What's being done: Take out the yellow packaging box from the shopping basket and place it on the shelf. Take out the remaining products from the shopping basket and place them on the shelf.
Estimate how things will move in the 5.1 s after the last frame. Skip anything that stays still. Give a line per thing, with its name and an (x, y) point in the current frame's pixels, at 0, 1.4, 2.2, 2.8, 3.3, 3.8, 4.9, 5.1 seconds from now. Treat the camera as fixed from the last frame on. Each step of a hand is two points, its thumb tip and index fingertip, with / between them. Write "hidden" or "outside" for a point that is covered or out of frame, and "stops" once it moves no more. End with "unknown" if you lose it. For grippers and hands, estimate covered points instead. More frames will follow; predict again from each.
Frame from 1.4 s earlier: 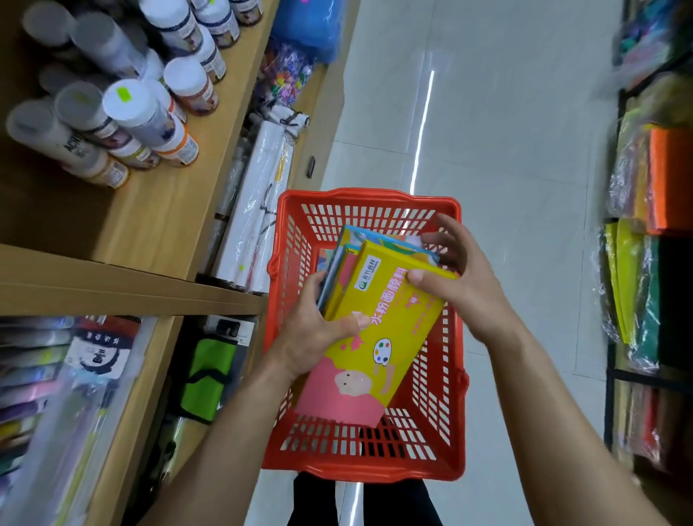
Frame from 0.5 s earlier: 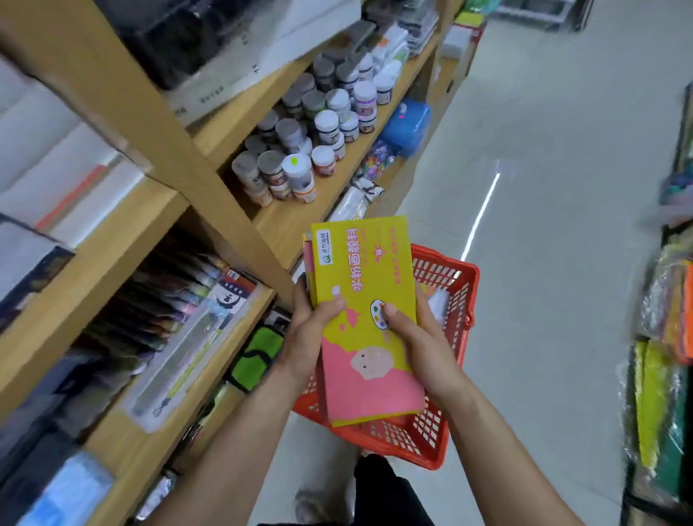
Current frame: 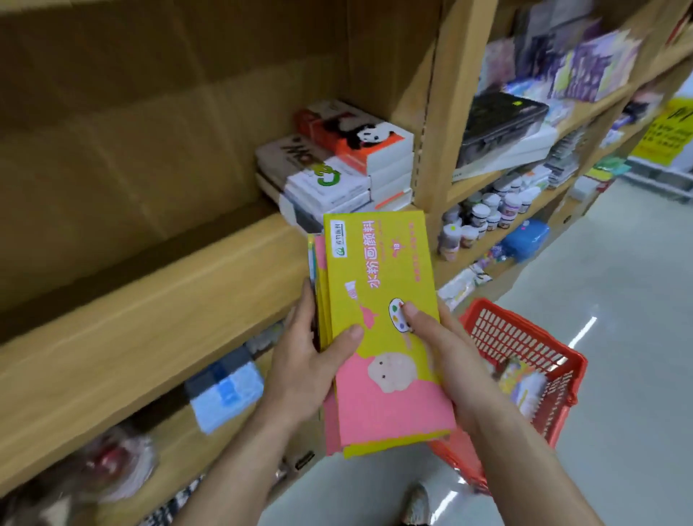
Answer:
stack of yellow and pink paint boxes: (381, 331) (262, 216) (262, 218) (270, 212) (272, 238) stops
left hand: (363, 324)/(331, 272) (250, 230)/(239, 236) (279, 270)/(236, 229) (273, 251)/(230, 231) (324, 322)/(319, 303) (458, 392)/(450, 378) (508, 405)/(493, 387) (512, 408)/(499, 387)
right hand: (399, 309)/(392, 284) (315, 247)/(317, 226) (312, 288)/(310, 254) (311, 284)/(315, 237) (407, 342)/(413, 313) (536, 417)/(548, 409) (536, 426)/(571, 412) (534, 424)/(571, 413)

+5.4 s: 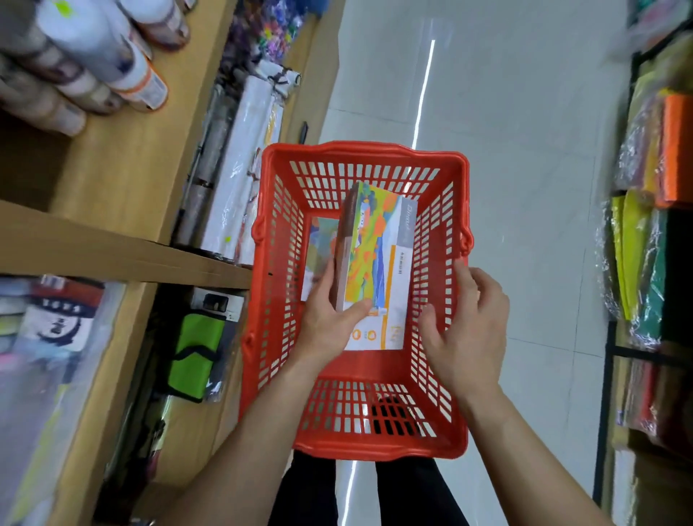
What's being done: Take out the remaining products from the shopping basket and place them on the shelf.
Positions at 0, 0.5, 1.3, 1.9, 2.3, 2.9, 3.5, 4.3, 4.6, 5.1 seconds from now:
stack of white boxes with colorful landscape print: (376, 267) (241, 281) (222, 311) hidden hidden hidden hidden hidden hidden hidden
square white box with orange and teal print: (319, 256) (356, 264) (350, 260) hidden hidden hidden hidden hidden hidden hidden
left hand: (370, 301)/(345, 250) (249, 335)/(205, 278) (224, 362)/(175, 298) unknown
right hand: (432, 306)/(462, 265) (370, 288)/(400, 274) (372, 266)/(383, 252) unknown

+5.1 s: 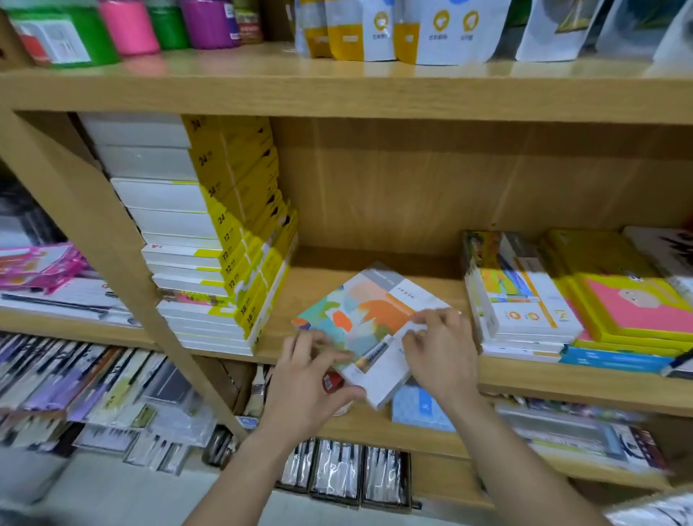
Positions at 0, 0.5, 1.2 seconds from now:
square white box with orange and teal print: (374, 329) (358, 282) (363, 288)
left hand: (367, 389)/(348, 359) (388, 325)/(368, 292) (505, 324)/(494, 310)
right hand: (413, 335)/(414, 321) (399, 304)/(396, 289) (541, 358)/(551, 322)

